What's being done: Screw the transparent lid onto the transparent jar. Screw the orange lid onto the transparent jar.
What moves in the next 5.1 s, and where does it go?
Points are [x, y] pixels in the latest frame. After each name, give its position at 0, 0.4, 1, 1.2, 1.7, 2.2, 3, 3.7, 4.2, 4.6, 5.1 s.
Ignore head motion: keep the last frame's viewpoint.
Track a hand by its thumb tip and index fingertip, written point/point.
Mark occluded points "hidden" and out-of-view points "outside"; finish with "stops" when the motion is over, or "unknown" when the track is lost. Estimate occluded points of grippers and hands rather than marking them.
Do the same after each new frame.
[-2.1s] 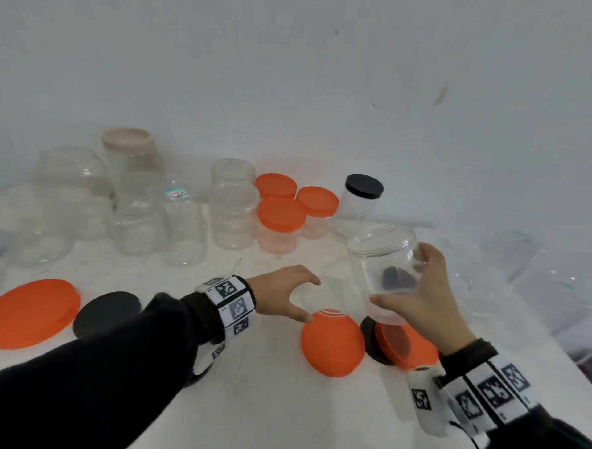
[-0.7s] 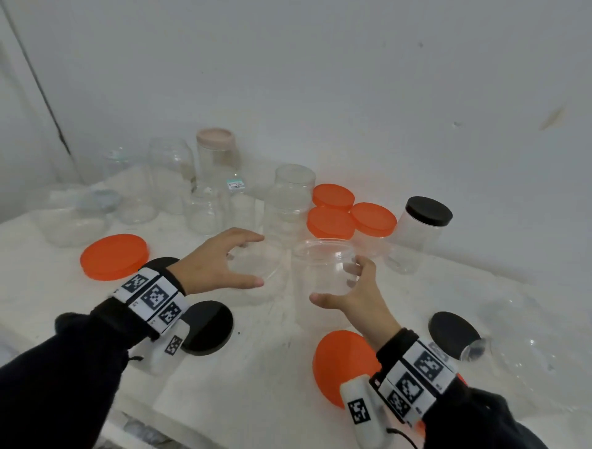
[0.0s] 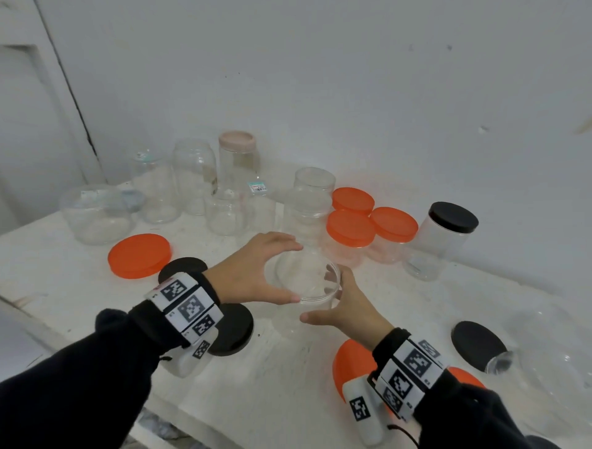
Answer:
wide transparent jar: [303, 301] [305, 309] [298, 309] [299, 311] [297, 310] [297, 310] [299, 312] [309, 308] [313, 259] [308, 248] [301, 239]
transparent lid: [302, 272] [314, 278] [301, 275] [297, 277] [298, 282] [299, 282] [298, 281] [310, 276] [313, 235] [310, 226] [303, 217]
left hand: [300, 300]/[306, 247] [317, 310]/[328, 256] [314, 318]/[290, 250] [313, 317]/[294, 256] [310, 318]/[294, 256] [310, 316]/[294, 255] [309, 319]/[297, 258] [305, 306]/[306, 260] [306, 249]/[299, 226] [303, 239]/[294, 219] [298, 230]/[292, 212]
right hand: [299, 316]/[324, 264] [300, 322]/[325, 265] [291, 304]/[295, 239] [287, 304]/[284, 253] [310, 307]/[272, 260] [310, 309]/[270, 264] [285, 304]/[281, 256] [303, 305]/[294, 259] [315, 253]/[306, 229] [312, 243]/[302, 220] [307, 233]/[298, 214]

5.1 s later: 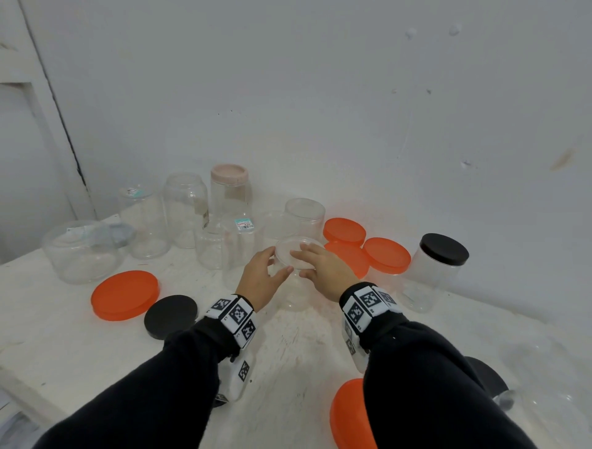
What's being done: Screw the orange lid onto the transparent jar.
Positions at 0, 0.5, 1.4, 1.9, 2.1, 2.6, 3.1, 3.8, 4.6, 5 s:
short transparent jar: hidden hidden [544, 440] [537, 434] [534, 427] [491, 374] [375, 366] [324, 359] [312, 385] [311, 393]
orange lid: [352, 415] [352, 415] [352, 415] [377, 439] [376, 437] [360, 388] [314, 329] [308, 318] [323, 347] [321, 362]
left hand: [291, 265]/[284, 246] [291, 266]/[280, 241] [308, 282]/[306, 249] outside/[414, 397] outside/[413, 407] [355, 431]/[381, 348] [329, 370]/[325, 286] [318, 354]/[319, 278] [328, 397]/[333, 309] [324, 413]/[333, 328]
right hand: [300, 269]/[291, 248] [302, 263]/[297, 239] outside/[519, 365] outside/[521, 366] outside/[522, 366] [474, 407]/[506, 333] [367, 390]/[400, 333] [316, 383]/[346, 329] [312, 406]/[333, 335] [304, 409]/[327, 340]

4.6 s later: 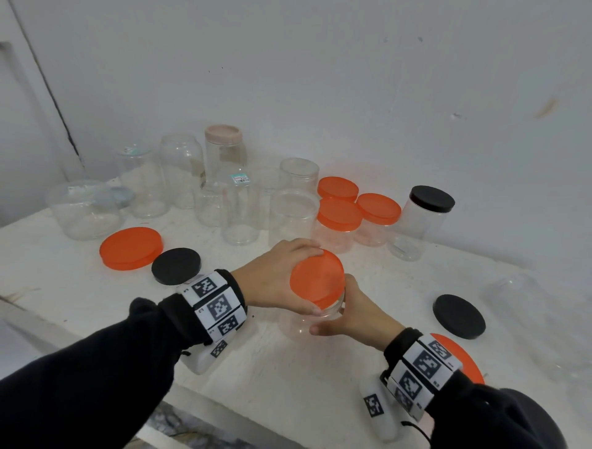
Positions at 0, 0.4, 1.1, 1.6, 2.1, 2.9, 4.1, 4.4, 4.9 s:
short transparent jar: [308, 313] [307, 319] [297, 321] [300, 321] [302, 324] stops
orange lid: [317, 279] [316, 291] [298, 294] [299, 295] [301, 298] [298, 294] [299, 295] stops
left hand: [321, 315]/[326, 248] [318, 327]/[327, 266] [297, 331]/[300, 266] [300, 327]/[304, 268] [294, 329]/[303, 268] [294, 328]/[302, 269] [293, 328]/[302, 271] [296, 330]/[303, 272] [296, 333]/[303, 273]
right hand: [308, 329]/[326, 274] [301, 332]/[321, 279] [301, 326]/[279, 262] [317, 321]/[269, 278] [324, 322]/[270, 286] [282, 323]/[278, 260] [284, 315]/[271, 266] [308, 328]/[266, 277] [295, 327]/[273, 271]

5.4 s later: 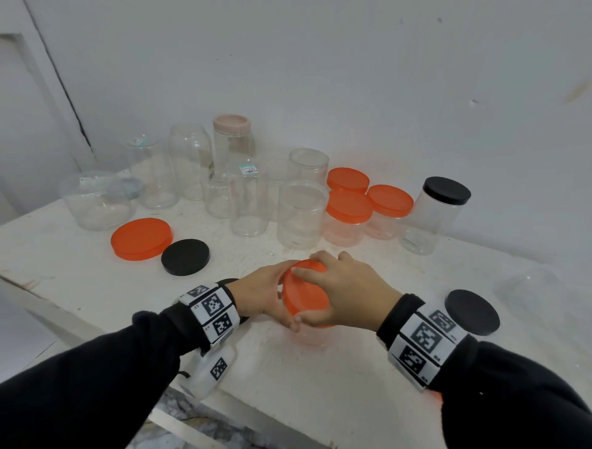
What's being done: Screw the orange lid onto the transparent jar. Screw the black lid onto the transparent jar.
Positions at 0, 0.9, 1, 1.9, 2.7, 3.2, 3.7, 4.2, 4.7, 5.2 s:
short transparent jar: [309, 322] [376, 273] [383, 271] [384, 249] stops
orange lid: [308, 293] [381, 247] [388, 244] [391, 227] stops
tall transparent jar: [529, 301] [529, 301] [529, 301] [529, 301] [529, 301] [529, 301] [544, 299] [545, 301] [444, 272] [351, 266]
black lid: [473, 312] [473, 312] [473, 312] [473, 312] [473, 312] [473, 312] [479, 316] [467, 307] [366, 266] [293, 236]
left hand: [301, 329]/[315, 268] [309, 230]/[310, 197] [308, 221]/[311, 190] [303, 216]/[307, 193] [303, 216]/[306, 193] [423, 279]/[436, 263] [476, 334]/[498, 301] [460, 321]/[493, 303] [366, 289]/[393, 259] [298, 257]/[315, 218]
right hand: [295, 317]/[291, 266] [376, 267]/[373, 238] [382, 262]/[380, 236] [381, 238]/[382, 217] [529, 313]/[555, 283] [538, 323]/[571, 284] [545, 317]/[589, 285] [533, 307]/[586, 279] [434, 282]/[473, 253] [335, 286]/[370, 246]

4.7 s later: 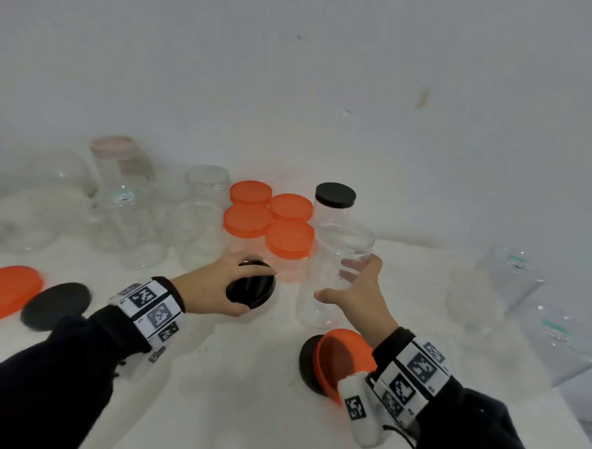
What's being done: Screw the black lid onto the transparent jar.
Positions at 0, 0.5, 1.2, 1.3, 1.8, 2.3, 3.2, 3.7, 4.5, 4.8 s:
tall transparent jar: [333, 275] [243, 284] [204, 300] [205, 300] [198, 304] [186, 303] [185, 306] stops
black lid: [251, 284] [163, 268] [177, 259] [181, 259] [183, 263] [182, 261] [178, 267] [177, 268] stops
left hand: [249, 309]/[278, 272] [166, 290]/[187, 244] [176, 282]/[198, 240] [181, 282]/[202, 241] [180, 293]/[197, 231] [187, 301]/[185, 242] [182, 301]/[190, 252] [182, 302]/[189, 251] [178, 306]/[189, 258] [178, 306]/[188, 256]
right hand: [315, 289]/[350, 254] [219, 311]/[255, 263] [174, 322]/[206, 269] [175, 321]/[208, 268] [178, 330]/[212, 260] [168, 288]/[153, 223] [193, 283]/[136, 262] [172, 287]/[142, 256] [185, 292]/[135, 264] [177, 291]/[135, 260]

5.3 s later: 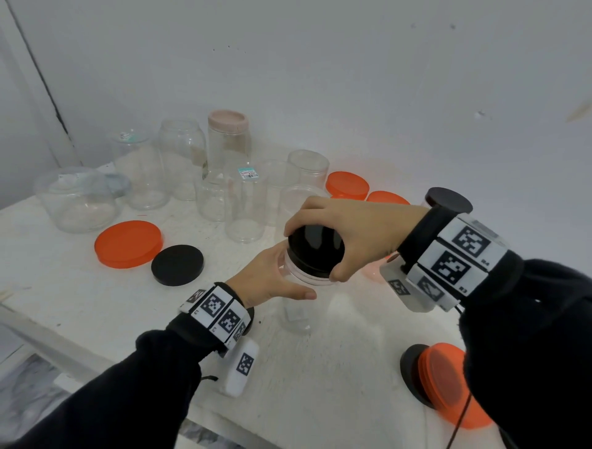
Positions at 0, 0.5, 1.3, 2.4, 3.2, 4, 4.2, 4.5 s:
tall transparent jar: [302, 293] [301, 295] [302, 295] [301, 302] [300, 307] [301, 311] stops
black lid: [315, 250] [313, 257] [313, 257] [313, 263] [312, 266] [311, 275] stops
left hand: [319, 294]/[318, 246] [322, 293]/[319, 246] [322, 297]/[320, 245] [319, 304]/[320, 252] [319, 309]/[319, 251] [318, 310]/[318, 257] stops
right hand: [325, 277]/[283, 234] [322, 282]/[283, 239] [286, 269]/[306, 235] [287, 284]/[296, 238] [291, 291]/[286, 239] [317, 309]/[273, 259] [301, 303]/[282, 250] [286, 294]/[296, 245]

